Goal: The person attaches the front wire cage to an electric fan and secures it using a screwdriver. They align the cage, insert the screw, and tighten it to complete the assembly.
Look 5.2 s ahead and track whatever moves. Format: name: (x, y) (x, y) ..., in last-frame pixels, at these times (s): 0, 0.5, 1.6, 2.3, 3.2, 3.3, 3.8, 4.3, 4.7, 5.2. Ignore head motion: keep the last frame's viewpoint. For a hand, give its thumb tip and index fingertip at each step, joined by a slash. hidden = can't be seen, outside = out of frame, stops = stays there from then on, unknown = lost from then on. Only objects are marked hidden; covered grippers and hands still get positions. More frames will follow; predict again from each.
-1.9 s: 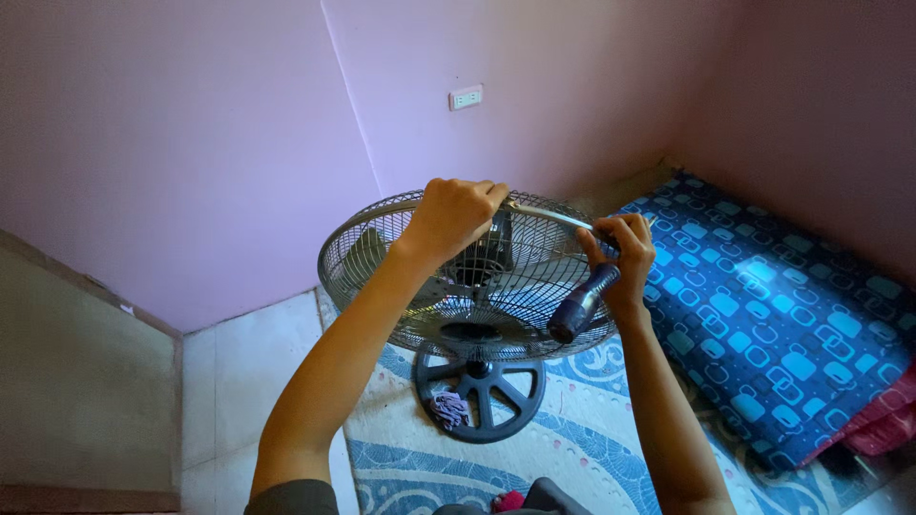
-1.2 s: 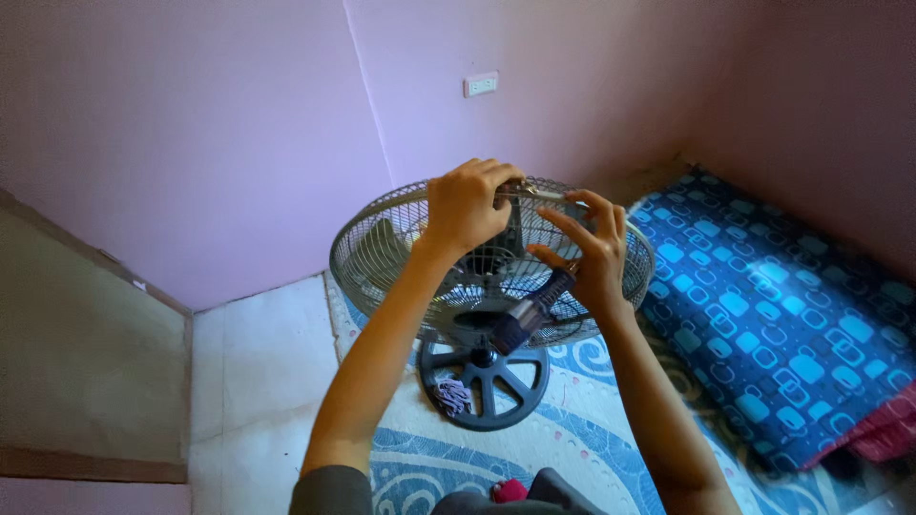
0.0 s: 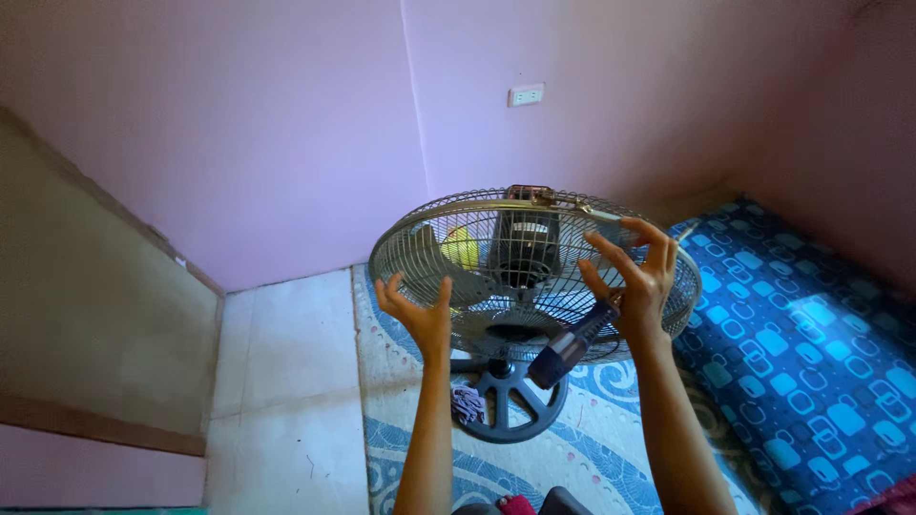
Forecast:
blue-handled screwdriver: (593, 319) (579, 319) (628, 262) (603, 261) (576, 257) (575, 256) (573, 249) (572, 252) (558, 248) (565, 258)
front wire fan cage: (527, 286) (530, 286) (516, 283) (531, 290) (531, 299) (530, 302) (518, 311) (525, 304) (519, 297) (521, 297)
thin metal cage clamp ring: (532, 275) (536, 274) (516, 267) (534, 275) (529, 286) (527, 289) (512, 290) (525, 285) stops
left hand: (447, 280)/(399, 275) (460, 274)/(405, 270) (515, 256)/(445, 239) (610, 282)/(545, 249) (589, 316)/(491, 271) (588, 320)/(495, 274) (570, 317)/(505, 288) (568, 311)/(498, 271) (571, 307)/(481, 255) (569, 308)/(479, 249)
right hand: (579, 260)/(592, 238) (590, 253)/(593, 244) (605, 212)/(606, 200) (585, 207)/(590, 196) (579, 208)/(584, 204) (580, 208)/(583, 204) (583, 202)/(588, 198) (581, 205)/(585, 199) stops

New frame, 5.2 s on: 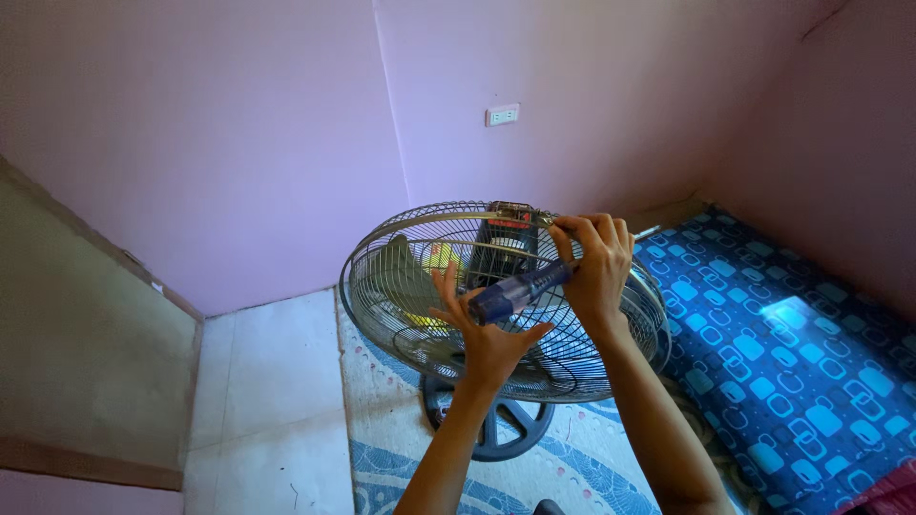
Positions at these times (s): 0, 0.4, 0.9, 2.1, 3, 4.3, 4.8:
blue-handled screwdriver: (547, 278) (547, 289) (552, 313) (564, 290) (591, 288) (576, 319) (577, 356)
front wire fan cage: (504, 318) (501, 317) (499, 314) (502, 318) (502, 318) (514, 323) (516, 337)
thin metal cage clamp ring: (504, 303) (502, 304) (501, 305) (507, 304) (506, 300) (521, 301) (523, 314)
left hand: (552, 327)/(461, 270) (553, 319)/(487, 282) (542, 308)/(490, 280) (409, 322)/(390, 318) (351, 315)/(366, 308) (355, 278)/(363, 273) (354, 279)/(359, 278)
right hand: (555, 228)/(562, 225) (554, 231)/(562, 227) (551, 250)/(565, 235) (541, 259)/(564, 254) (556, 268)/(576, 260) (548, 289)/(569, 278) (551, 311)/(568, 302)

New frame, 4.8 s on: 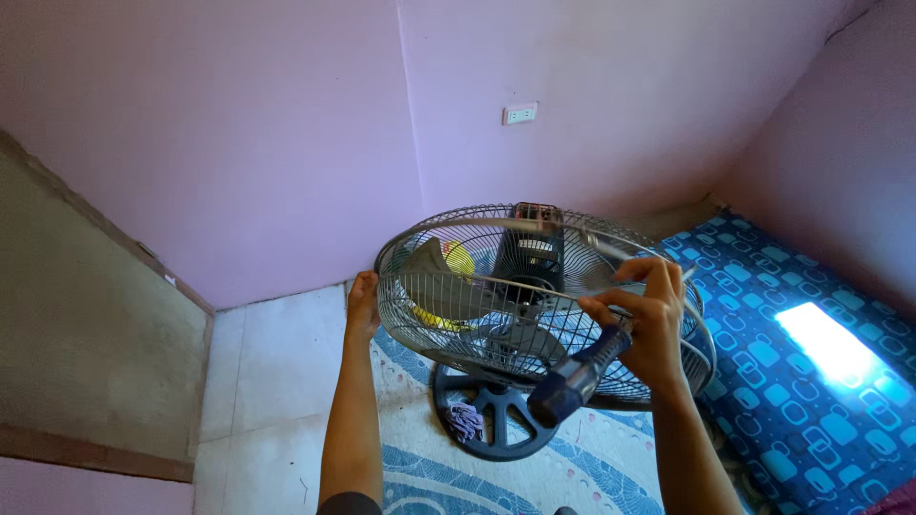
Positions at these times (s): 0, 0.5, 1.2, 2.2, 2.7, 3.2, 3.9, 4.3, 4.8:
blue-handled screwdriver: (603, 351) (617, 328) (627, 277) (614, 326) (607, 359) (583, 367) (604, 385) (617, 387) (636, 378)
front wire fan cage: (535, 332) (540, 324) (539, 308) (550, 345) (544, 370) (548, 358) (543, 379) (557, 384) (564, 374)
thin metal cage clamp ring: (542, 309) (546, 307) (543, 298) (546, 312) (535, 333) (548, 333) (535, 343) (517, 341) (525, 298)
left hand: (372, 273)/(376, 273) (376, 271)/(382, 274) (389, 252)/(385, 238) (562, 211)/(563, 200) (557, 222)/(558, 212) (568, 252)/(573, 237) (544, 276)/(546, 257) (530, 266)/(521, 257) (550, 212)/(545, 207)
right hand: (577, 306)/(593, 297) (587, 291)/(600, 281) (604, 251)/(613, 250) (589, 298)/(603, 282) (578, 327)/(590, 311) (560, 328)/(573, 314) (571, 342)/(583, 325) (585, 345)/(600, 331) (597, 339)/(612, 322)

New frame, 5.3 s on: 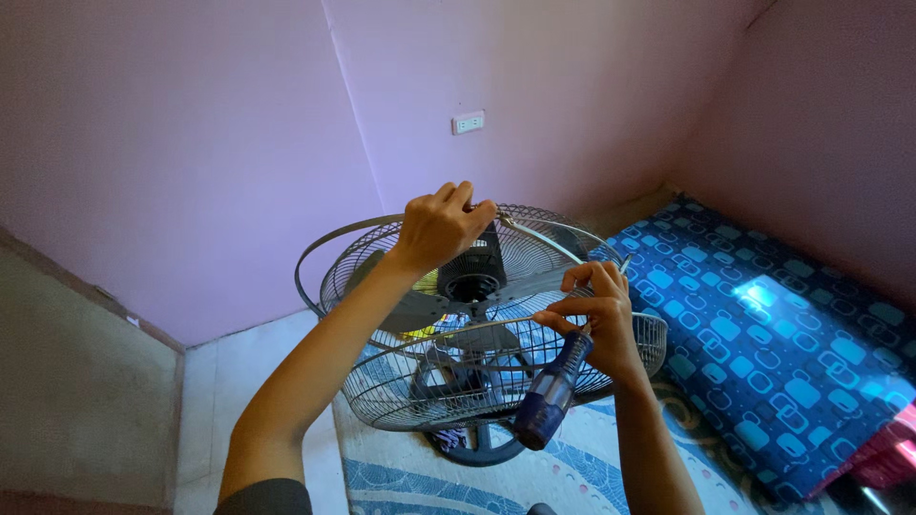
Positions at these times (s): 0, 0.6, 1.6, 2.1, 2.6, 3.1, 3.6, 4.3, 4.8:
blue-handled screwdriver: (570, 359) (568, 359) (573, 322) (561, 304) (565, 305) (568, 302) (559, 306) (557, 332) (564, 328)
front wire fan cage: (501, 372) (502, 366) (503, 341) (505, 332) (502, 332) (501, 332) (505, 336) (519, 356) (516, 348)
left hand: (489, 210)/(483, 208) (487, 205)/(477, 203) (487, 225)/(478, 211) (478, 219)/(474, 206) (482, 224)/(479, 205) (481, 217)/(477, 201) (523, 225)/(508, 195) (560, 230)/(549, 219) (557, 228)/(540, 215)
right hand: (530, 327)/(543, 307) (531, 325)/(545, 308) (539, 293)/(553, 280) (536, 279)/(548, 270) (538, 277)/(550, 271) (537, 277)/(550, 267) (534, 280)/(548, 272) (539, 309)/(550, 299) (543, 304)/(554, 293)

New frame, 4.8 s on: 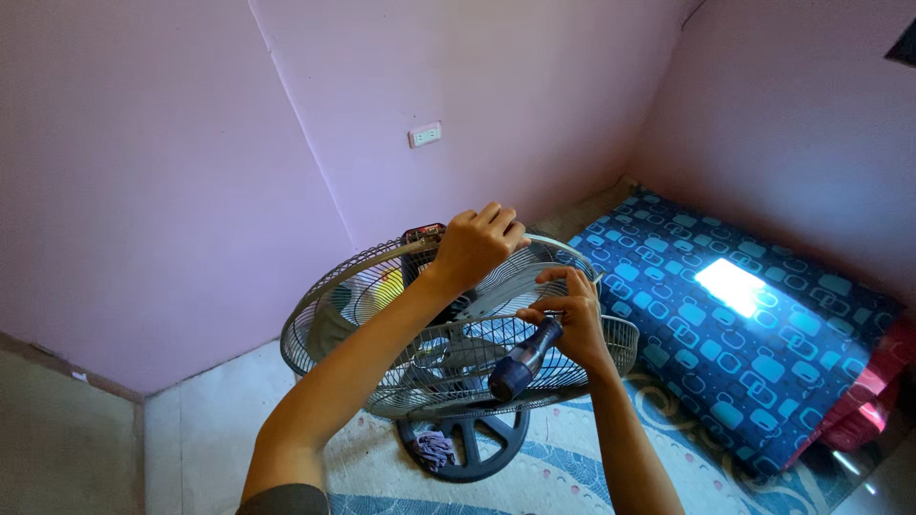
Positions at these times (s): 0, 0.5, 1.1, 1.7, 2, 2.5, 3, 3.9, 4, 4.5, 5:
blue-handled screwdriver: (540, 342) (534, 343) (547, 334) (556, 301) (575, 269) (624, 295) (649, 339) (613, 310) (614, 311) (576, 283) (579, 247)
front wire fan cage: (494, 368) (496, 367) (497, 367) (458, 350) (459, 355) (458, 351) (456, 356) (446, 355) (446, 357) (448, 352) (442, 345)
left hand: (523, 242)/(506, 231) (521, 245)/(507, 233) (440, 249)/(423, 221) (316, 390)/(329, 378) (314, 378)/(324, 373) (295, 362)/(308, 381) (306, 343)/(287, 361) (329, 307)/(296, 335) (336, 306)/(298, 332) (369, 308)/(317, 308) (436, 274)/(383, 220)
right hand: (516, 321)/(527, 308) (515, 321)/(524, 310) (524, 314)/(533, 307) (523, 295)/(536, 294) (550, 272)/(553, 271) (588, 290)/(594, 296) (616, 316)/(610, 332) (579, 292)/(587, 319) (571, 291)/(580, 316) (544, 281)/(554, 294) (546, 250)/(557, 270)

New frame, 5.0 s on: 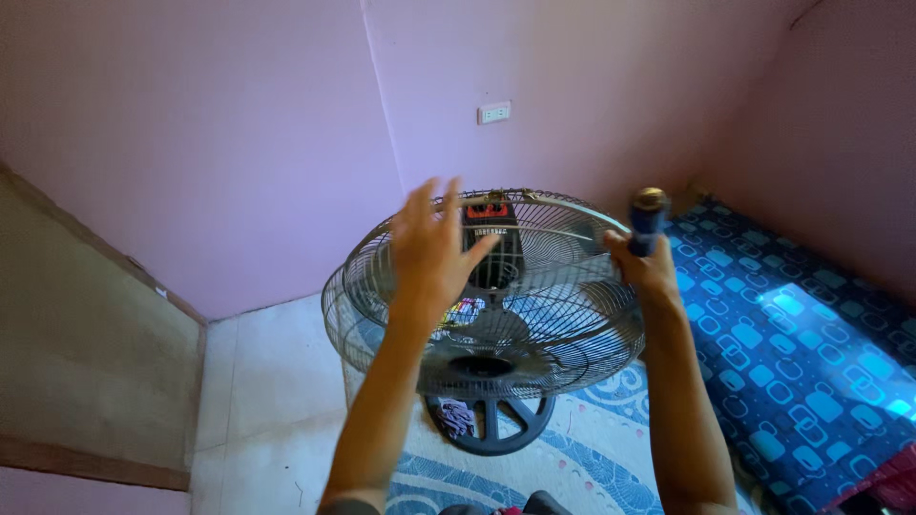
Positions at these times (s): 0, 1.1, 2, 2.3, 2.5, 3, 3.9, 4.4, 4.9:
blue-handled screwdriver: (644, 235) (629, 229) (716, 302) (774, 319) (824, 271) (536, 206) (532, 210) (528, 213) (537, 230)
thin metal cage clamp ring: (494, 270) (491, 279) (491, 281) (496, 280) (498, 281) (496, 281) (494, 280) (493, 280) (506, 290)
left hand: (497, 238)/(453, 178) (514, 228)/(514, 206) (505, 228)/(508, 211) (504, 228)/(509, 210) (505, 227)/(510, 210) (503, 221)/(505, 188) (498, 222)/(509, 188) (505, 227)/(514, 196) (519, 203)/(516, 211)
right hand: (607, 234)/(615, 256) (599, 224)/(604, 252) (648, 255)/(621, 250) (709, 256)/(676, 252) (724, 223)/(688, 232) (544, 210)/(528, 197) (534, 221)/(525, 214) (535, 221)/(526, 214) (543, 234)/(539, 233)

